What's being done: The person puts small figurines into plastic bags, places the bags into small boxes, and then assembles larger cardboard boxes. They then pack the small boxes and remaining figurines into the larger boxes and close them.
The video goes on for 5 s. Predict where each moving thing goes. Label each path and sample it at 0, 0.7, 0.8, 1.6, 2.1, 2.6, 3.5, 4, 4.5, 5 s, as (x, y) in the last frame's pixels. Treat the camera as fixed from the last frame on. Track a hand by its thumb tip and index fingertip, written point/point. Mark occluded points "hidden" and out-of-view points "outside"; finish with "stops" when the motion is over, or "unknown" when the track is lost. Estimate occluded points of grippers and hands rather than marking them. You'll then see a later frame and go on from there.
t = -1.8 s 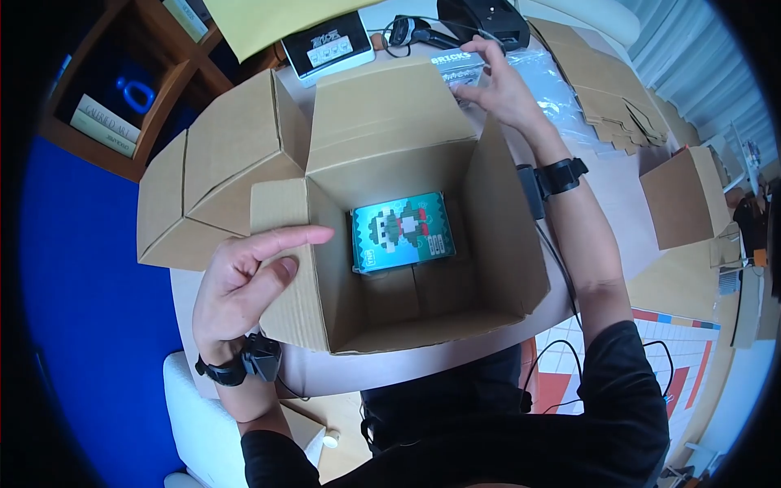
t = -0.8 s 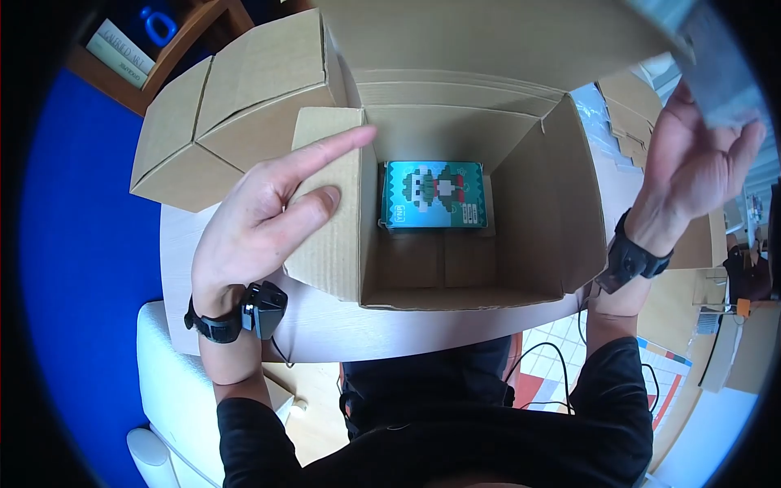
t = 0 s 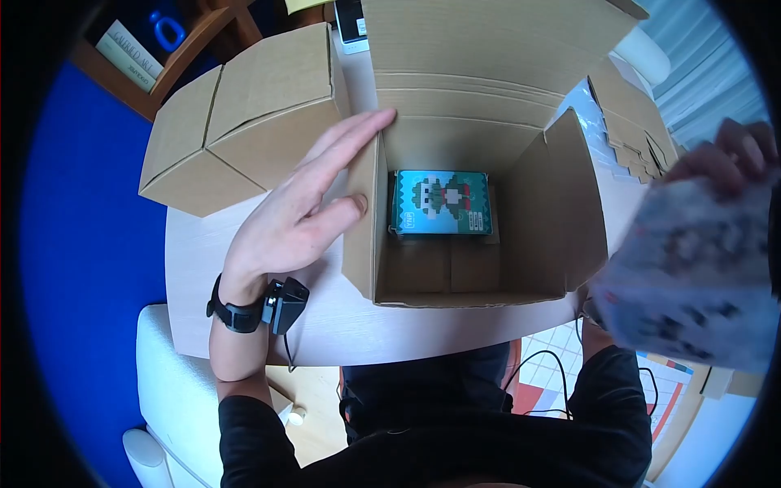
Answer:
large brown cardboard box: (470, 201) (465, 207) (467, 207) (461, 217) (467, 215) (470, 218) (470, 212) (473, 218) (466, 220) (458, 218)
small white figurine box: (689, 271) (459, 181) (459, 181) (456, 179) (445, 203) (457, 208) (457, 208) hidden hidden hidden
left hand: (351, 209)/(387, 118) (377, 174)/(380, 113) (378, 176)/(382, 115) (376, 193)/(401, 137) (372, 191)/(401, 120) (377, 188)/(390, 111) (413, 127)/(410, 94) (369, 124)/(416, 115) (377, 126)/(416, 114) (394, 137)/(415, 115)

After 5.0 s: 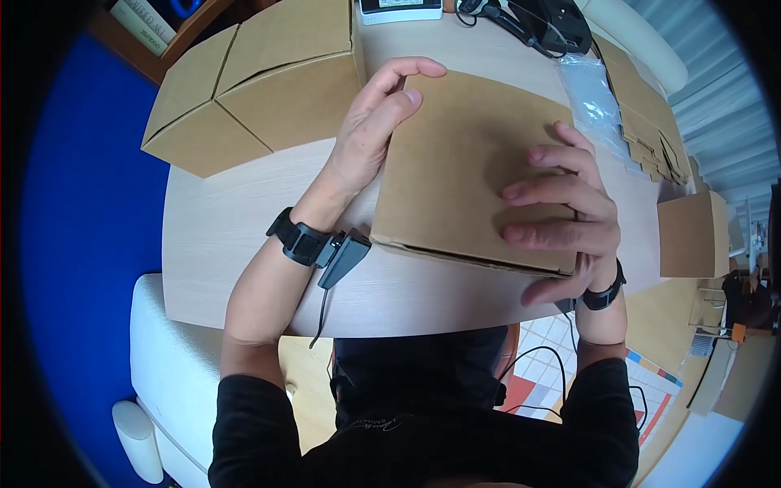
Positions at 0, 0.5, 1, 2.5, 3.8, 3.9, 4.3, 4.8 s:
large brown cardboard box: (478, 173) (492, 92) (423, 52) (419, 47) (426, 37) (426, 38) (440, 53) (499, 129)
left hand: (414, 92)/(436, 74) (423, 79)/(428, 68) (332, 68)/(290, 34) (364, 78)/(341, 25) (375, 78)/(348, 28) (378, 80)/(350, 30) (401, 86)/(358, 46) (384, 103)/(360, 155)
right hand: (522, 285)/(515, 238) (520, 133)/(552, 85) (474, 91)/(502, 39) (472, 108)/(469, 74) (516, 40)/(490, 36) (521, 36)/(496, 40) (529, 33)/(533, 70) (586, 158)/(586, 190)

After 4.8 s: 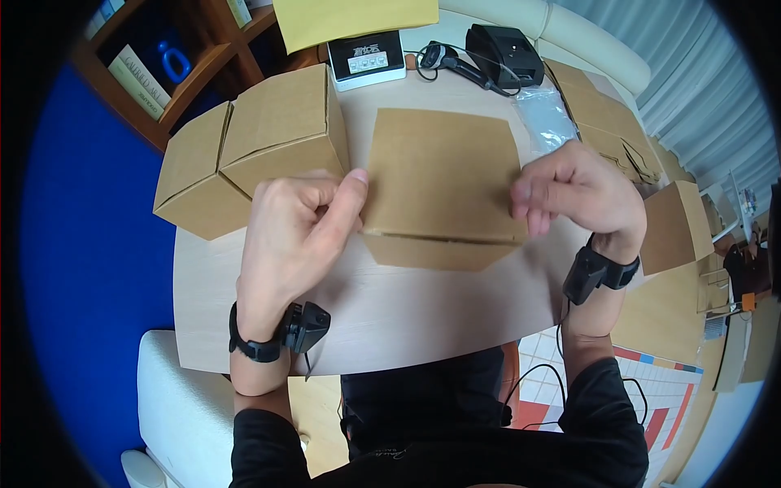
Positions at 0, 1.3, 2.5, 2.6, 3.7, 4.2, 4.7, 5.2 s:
large brown cardboard box: (442, 185) (435, 207) (422, 275) (422, 275) (375, 295) (416, 302) (407, 308) (395, 310)
small white figurine box: hidden (416, 264) (416, 264) (416, 264) (431, 161) (474, 145) (464, 148) (464, 148)
left hand: (355, 178)/(343, 218) (334, 187)/(346, 163) (380, 208)/(394, 180) (377, 207)/(393, 182) (303, 227)/(321, 221) (352, 239)/(343, 235) (356, 232)/(336, 234) (354, 230)/(337, 228)
right hand: (515, 193)/(527, 217) (508, 157)/(529, 169) (479, 219)/(468, 180) (467, 252)/(450, 206) (449, 253)/(465, 109) (474, 144)/(506, 116) (440, 298)/(407, 239) (436, 314)/(398, 252)

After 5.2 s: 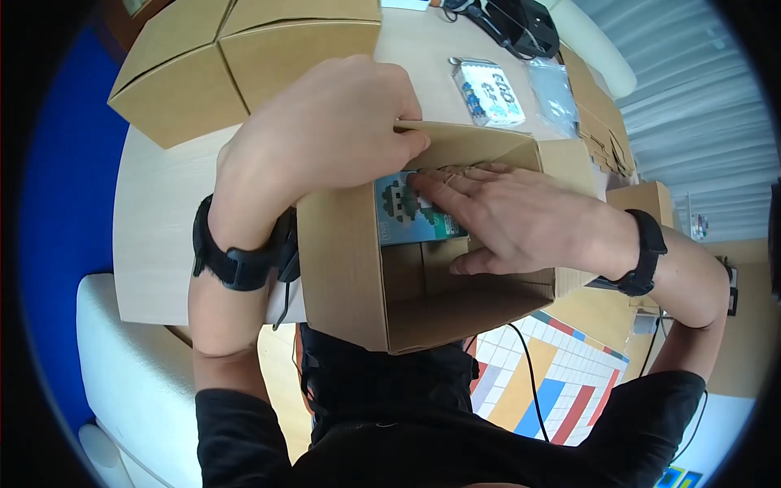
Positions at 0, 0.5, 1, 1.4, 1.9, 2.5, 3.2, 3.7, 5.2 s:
large brown cardboard box: (445, 238) (474, 234) (478, 227) (412, 231) (449, 196) (453, 206) (455, 116) (468, 100) (462, 97)
small teal figurine box: (417, 207) (456, 208) (434, 224) (500, 158) (531, 48) (503, 71) stops
left hand: (408, 135)/(379, 129) (425, 140)/(397, 142) (432, 136)/(403, 143) (402, 98)/(377, 104) (420, 114)/(385, 76) (429, 118)/(428, 75) (439, 23)/outside (424, 3)/outside outside
right hand: (465, 250)/(433, 174) (499, 235)/(453, 177) (469, 247)/(434, 188) (532, 216)/(535, 84) (533, 70)/(562, 51) (547, 88)/(547, 79) (581, 106)/(551, 91) (582, 119)/(540, 89) (558, 111)/(550, 97)

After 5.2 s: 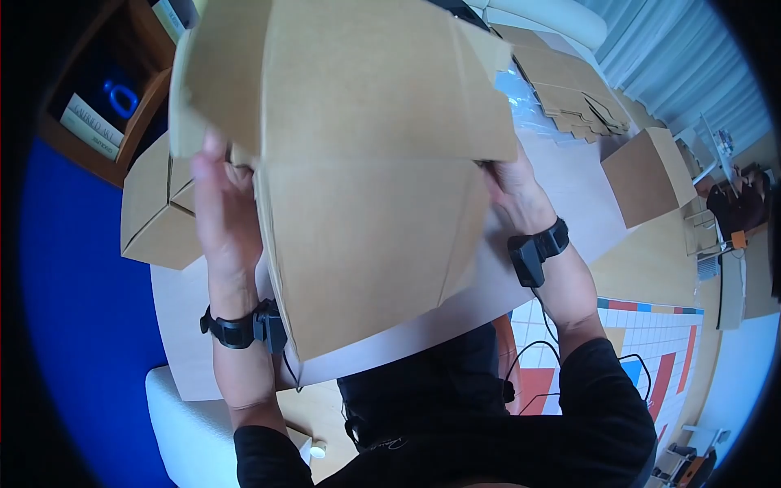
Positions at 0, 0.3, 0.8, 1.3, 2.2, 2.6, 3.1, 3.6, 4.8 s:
large brown cardboard box: (360, 165) (352, 154) (352, 131) (573, 28) (564, 82) stops
smaller brown cardboard box: (647, 176) (647, 176) (647, 176) (647, 176) (647, 176) (647, 176) (653, 171) (653, 162) (653, 160)
left hand: (200, 164)/(234, 112) (282, 142)/(236, 93) (248, 133)/(186, 89) (256, 138)/(240, 95) (280, 155)/(278, 114) (288, 159)/(287, 122) (293, 154)/(295, 122) (297, 157)/(299, 124) (300, 161)/(301, 127)
right hand: (472, 120)/(462, 108) (488, 109)/(458, 107) (491, 107)/(459, 98) (596, 61)/(590, 36) (588, 140)/(589, 115) (603, 163)/(593, 148) (655, 191)/(682, 173) (654, 177)/(678, 161) (550, 128)/(547, 111)

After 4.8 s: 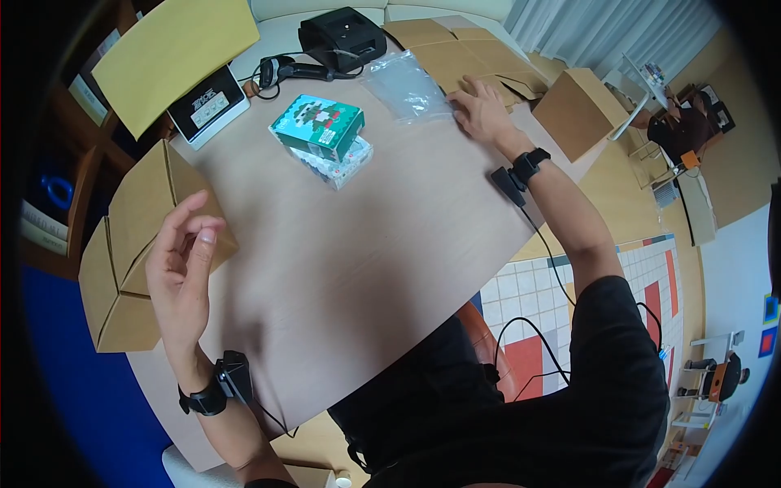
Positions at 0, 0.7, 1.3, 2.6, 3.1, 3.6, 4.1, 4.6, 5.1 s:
large brown cardboard box: (165, 213) (165, 213) (165, 213) (165, 213) (165, 213) (161, 232) (180, 224) (232, 250) (248, 277)
left hand: (208, 230)/(203, 195) (228, 238)/(223, 208) (264, 261)/(256, 243) (267, 278)/(259, 260) (257, 298)/(250, 274) (137, 286)/(113, 279) (139, 287)/(113, 283) (160, 294)/(147, 268) (146, 293)/(168, 275)
right hand: (460, 112)/(453, 96) (636, 131)/(637, 137) (605, 139)/(602, 131) (608, 132)/(605, 130) (651, 96)/(651, 89) (218, 206)/(205, 167) (150, 178)/(166, 150) (223, 177)/(219, 187) (280, 274)/(244, 274)

